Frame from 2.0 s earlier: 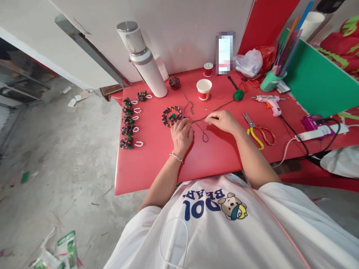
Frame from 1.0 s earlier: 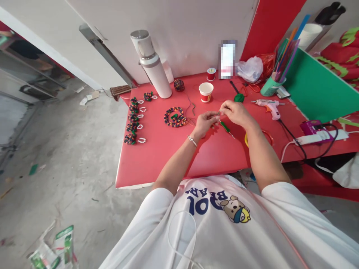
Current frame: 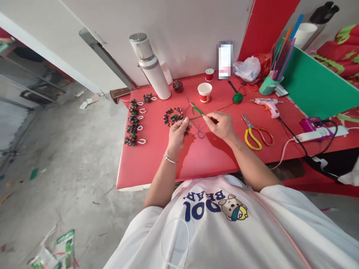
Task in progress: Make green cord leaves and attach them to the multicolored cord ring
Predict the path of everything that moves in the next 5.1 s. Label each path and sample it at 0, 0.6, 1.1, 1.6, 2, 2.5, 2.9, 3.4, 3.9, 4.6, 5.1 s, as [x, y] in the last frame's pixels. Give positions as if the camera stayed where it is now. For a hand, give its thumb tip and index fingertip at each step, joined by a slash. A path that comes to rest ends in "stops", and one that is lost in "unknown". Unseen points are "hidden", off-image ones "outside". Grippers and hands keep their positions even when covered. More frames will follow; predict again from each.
green cord strand: [192, 120] [191, 129] [195, 131] [197, 132] [197, 131] [197, 133] [200, 132] [201, 130] [200, 133] [201, 134] [197, 132]
left hand: [190, 116]/[190, 126] [190, 127]/[189, 133] [195, 134]/[196, 142] [194, 132]/[197, 136] [196, 131]/[198, 136] [195, 129]/[197, 136] [199, 130]/[199, 137] [200, 129]/[199, 137] [205, 135]/[201, 128] [202, 134]/[200, 138] [197, 130]/[197, 135]
right hand: [203, 116]/[203, 119] [197, 131]/[189, 132] [199, 137]/[192, 127] [203, 133]/[195, 134] [198, 132]/[196, 134] [200, 132]/[199, 134] [201, 130]/[201, 132] [203, 128]/[203, 131] [202, 131]/[202, 134] [202, 131]/[203, 133] [199, 134]/[196, 131]

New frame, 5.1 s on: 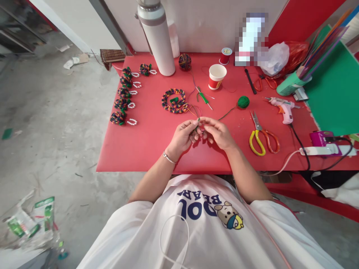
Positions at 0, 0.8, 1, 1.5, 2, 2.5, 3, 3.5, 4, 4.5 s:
green-handled crochet hook: [204, 98] [204, 98] [204, 98] [203, 96] [208, 109] [216, 111] [214, 113] [210, 116] [207, 117] [212, 121]
green cord strand: [200, 123] [198, 127] [199, 125] [196, 122] [195, 122] [196, 122] [197, 121] [195, 118] [193, 120] [194, 123]
left hand: [200, 122]/[199, 127] [196, 120]/[193, 117] [195, 118]/[193, 120] [196, 121]/[194, 116] [194, 119]/[194, 117] [195, 119]/[195, 118] [196, 119]/[196, 120] [197, 120]/[195, 118] [192, 113]/[190, 120] [186, 111]/[194, 119]
right hand: [201, 126]/[198, 121] [196, 130]/[195, 133] [202, 124]/[200, 123] [205, 98]/[207, 97] [205, 106]/[207, 106] [218, 105]/[213, 108] [214, 110]/[210, 111] [208, 115]/[205, 115] [208, 115]/[203, 113] [203, 119]/[202, 118]

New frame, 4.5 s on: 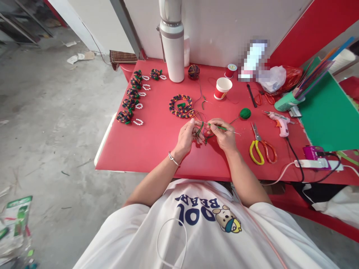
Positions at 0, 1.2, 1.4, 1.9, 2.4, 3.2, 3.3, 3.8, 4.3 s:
green-handled crochet hook: [220, 128] [220, 129] [220, 129] [220, 130] [219, 130] [213, 133] [219, 129] [240, 128] [260, 131]
green cord strand: [200, 129] [201, 125] [202, 124] [204, 125] [200, 126] [199, 118] [204, 116] [209, 123] [214, 126]
left hand: [195, 117]/[200, 125] [201, 121]/[202, 124] [203, 123]/[203, 120] [208, 128]/[209, 125] [206, 126]/[201, 118] [206, 120]/[198, 109] [210, 118]/[203, 106] [214, 123]/[212, 114] [217, 128]/[218, 119]
right hand: [210, 125]/[209, 124] [211, 128]/[208, 124] [210, 127]/[208, 124] [213, 127]/[206, 126] [211, 127]/[204, 126] [204, 128]/[200, 123] [210, 126]/[205, 120] [222, 129]/[218, 123] [234, 133]/[228, 128]

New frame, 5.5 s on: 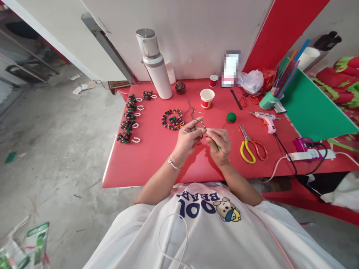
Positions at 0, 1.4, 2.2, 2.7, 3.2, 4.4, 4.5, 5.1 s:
green-handled crochet hook: [216, 143] [222, 142] [221, 141] [228, 143] [225, 139] [222, 144] [223, 147] [238, 139]
green cord strand: [204, 129] [203, 136] [205, 134] [204, 137] [207, 138] [207, 134] [209, 135] [205, 141]
left hand: [207, 130]/[204, 118] [206, 139]/[208, 126] [208, 139]/[210, 124] [205, 141]/[209, 129] [209, 143]/[214, 130] [209, 140]/[209, 122] [210, 140]/[209, 122] [205, 146]/[210, 137]
right hand: [208, 139]/[205, 133] [212, 141]/[208, 137] [215, 137]/[210, 136] [216, 142]/[212, 138] [223, 137]/[215, 136] [216, 139]/[212, 135] [212, 141]/[210, 136] [225, 139]/[221, 138]

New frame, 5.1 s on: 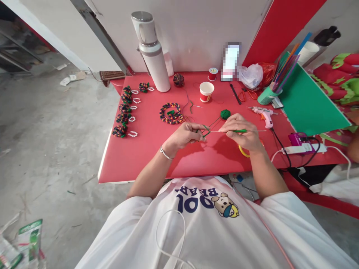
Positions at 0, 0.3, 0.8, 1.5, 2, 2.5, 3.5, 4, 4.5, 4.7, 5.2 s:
green-handled crochet hook: [238, 132] [222, 133] [225, 134] [231, 138] [229, 133] [231, 136] [236, 134] [227, 140] [237, 136] [242, 130] [225, 135]
green cord strand: [204, 134] [206, 133] [209, 133] [207, 133] [210, 134] [207, 134] [205, 136] [212, 133] [206, 138] [206, 140] [209, 134]
left hand: [204, 140]/[210, 131] [208, 139]/[214, 127] [213, 131]/[212, 124] [212, 132]/[212, 120] [215, 135]/[215, 119] [210, 132]/[212, 120] [209, 135]/[212, 126] [217, 133]/[213, 117] [210, 139]/[213, 129] [209, 141]/[213, 133] [212, 135]/[210, 124]
right hand: [225, 132]/[221, 131] [222, 131]/[215, 131] [218, 134]/[213, 131] [219, 138]/[217, 133] [228, 131]/[221, 129] [218, 136]/[216, 131] [223, 134]/[219, 131] [216, 134]/[214, 131] [223, 138]/[220, 133] [231, 133]/[226, 133] [217, 133]/[215, 129]

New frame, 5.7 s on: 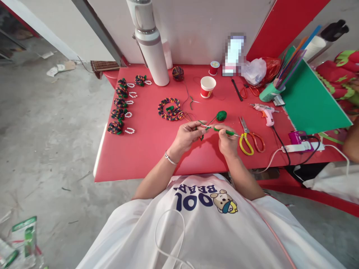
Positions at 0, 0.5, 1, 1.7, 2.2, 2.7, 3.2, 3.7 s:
green-handled crochet hook: [225, 132] [228, 126] [227, 134] [227, 130] [226, 128] [227, 129] [223, 133] [220, 139]
right hand: [220, 130]/[214, 128] [223, 125]/[217, 129] [211, 129]/[208, 129] [217, 128]/[212, 129] [217, 130]/[212, 132] [213, 131]/[210, 134] [208, 132]/[206, 135] [206, 134]/[203, 133]

